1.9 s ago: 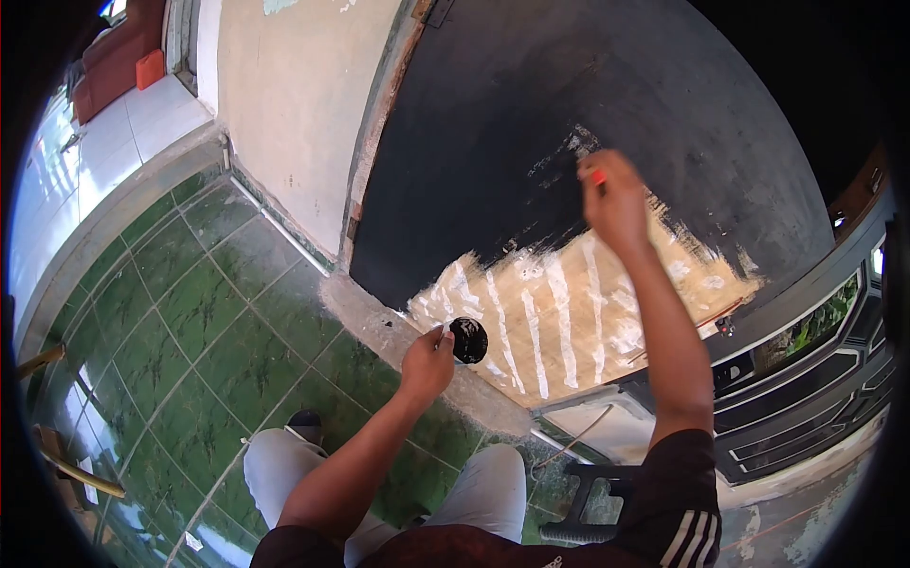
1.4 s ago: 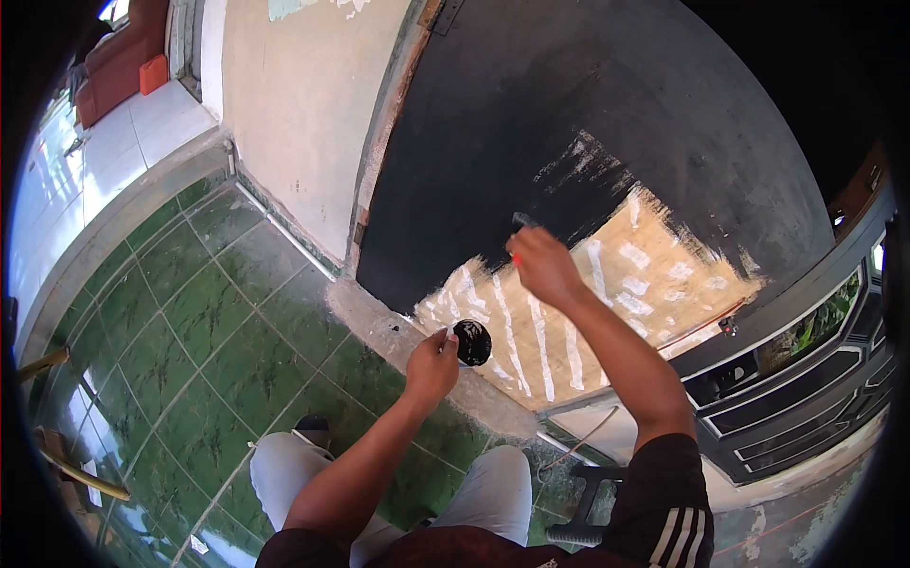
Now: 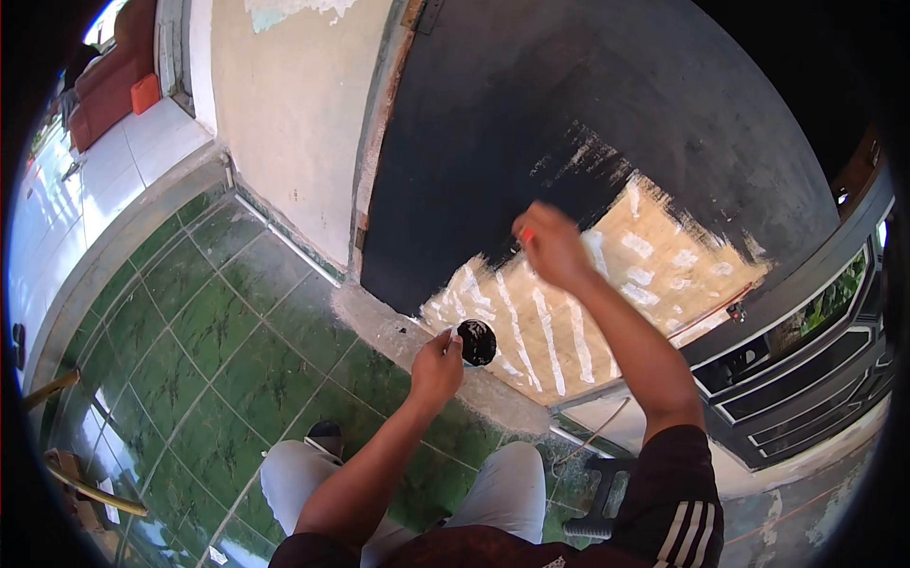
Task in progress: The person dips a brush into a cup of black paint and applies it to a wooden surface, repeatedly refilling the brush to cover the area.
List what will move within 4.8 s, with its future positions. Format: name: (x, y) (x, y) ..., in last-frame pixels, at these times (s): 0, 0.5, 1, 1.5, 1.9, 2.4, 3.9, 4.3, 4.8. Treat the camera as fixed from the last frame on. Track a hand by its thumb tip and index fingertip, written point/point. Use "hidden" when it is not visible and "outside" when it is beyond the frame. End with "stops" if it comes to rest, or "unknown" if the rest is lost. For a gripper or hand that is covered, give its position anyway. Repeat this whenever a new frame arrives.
paintbrush with red-tipped handle: (526, 227) (520, 260) (608, 238) (641, 219) (507, 285) (601, 212) (573, 303) (577, 320) (652, 296)
white cup of black paint: (473, 344) (477, 347) (427, 378) (392, 413) (411, 403) (429, 393) (440, 393) (441, 399) (445, 403)
left hand: (456, 337)/(452, 335) (459, 343)/(456, 341) (406, 375)/(408, 377) (370, 411)/(373, 413) (393, 397)/(397, 403) (416, 384)/(418, 388) (430, 383)/(431, 394) (432, 386)/(432, 398) (436, 390)/(434, 402)
right hand: (532, 234)/(525, 232) (525, 281)/(519, 279) (593, 270)/(591, 262) (634, 242)/(633, 229) (509, 307)/(505, 303) (595, 229)/(591, 226) (568, 326)/(567, 316) (578, 331)/(579, 324) (644, 316)/(646, 309)

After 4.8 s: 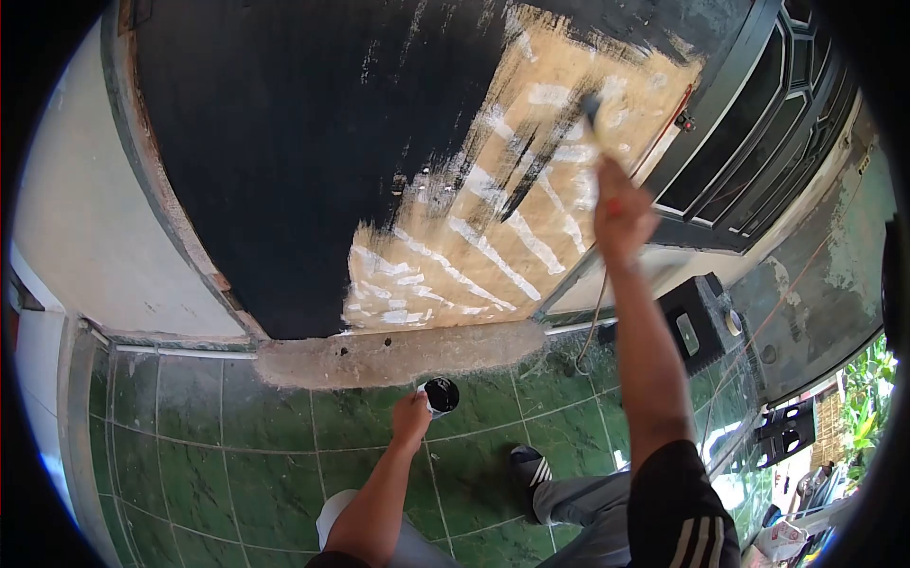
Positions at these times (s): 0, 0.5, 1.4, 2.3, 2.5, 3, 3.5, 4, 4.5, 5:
paintbrush with red-tipped handle: (601, 146) (540, 255) (535, 292) (601, 313) (595, 318) (616, 312) (607, 289) (580, 295) (663, 154) (630, 142)
white cup of black paint: (439, 396) (442, 397) (444, 400) (453, 388) (455, 391) (509, 367) (464, 411) (470, 424) stops
left hand: (421, 391)/(429, 403) (426, 392)/(433, 402) (427, 394)/(435, 404) (434, 386)/(440, 393) (432, 388)/(441, 394) (483, 365)/(487, 374) (442, 409)/(448, 415) (450, 418)/(456, 425) (451, 419)/(456, 428) (455, 424)/(459, 433)
right hand: (605, 175)/(603, 165) (550, 261)/(547, 252) (542, 305)/(540, 295) (626, 317)/(622, 313) (621, 318)/(618, 314) (651, 302)/(642, 303) (638, 300)/(629, 297) (604, 319)/(591, 298) (653, 193)/(665, 161) (609, 179)/(630, 150)

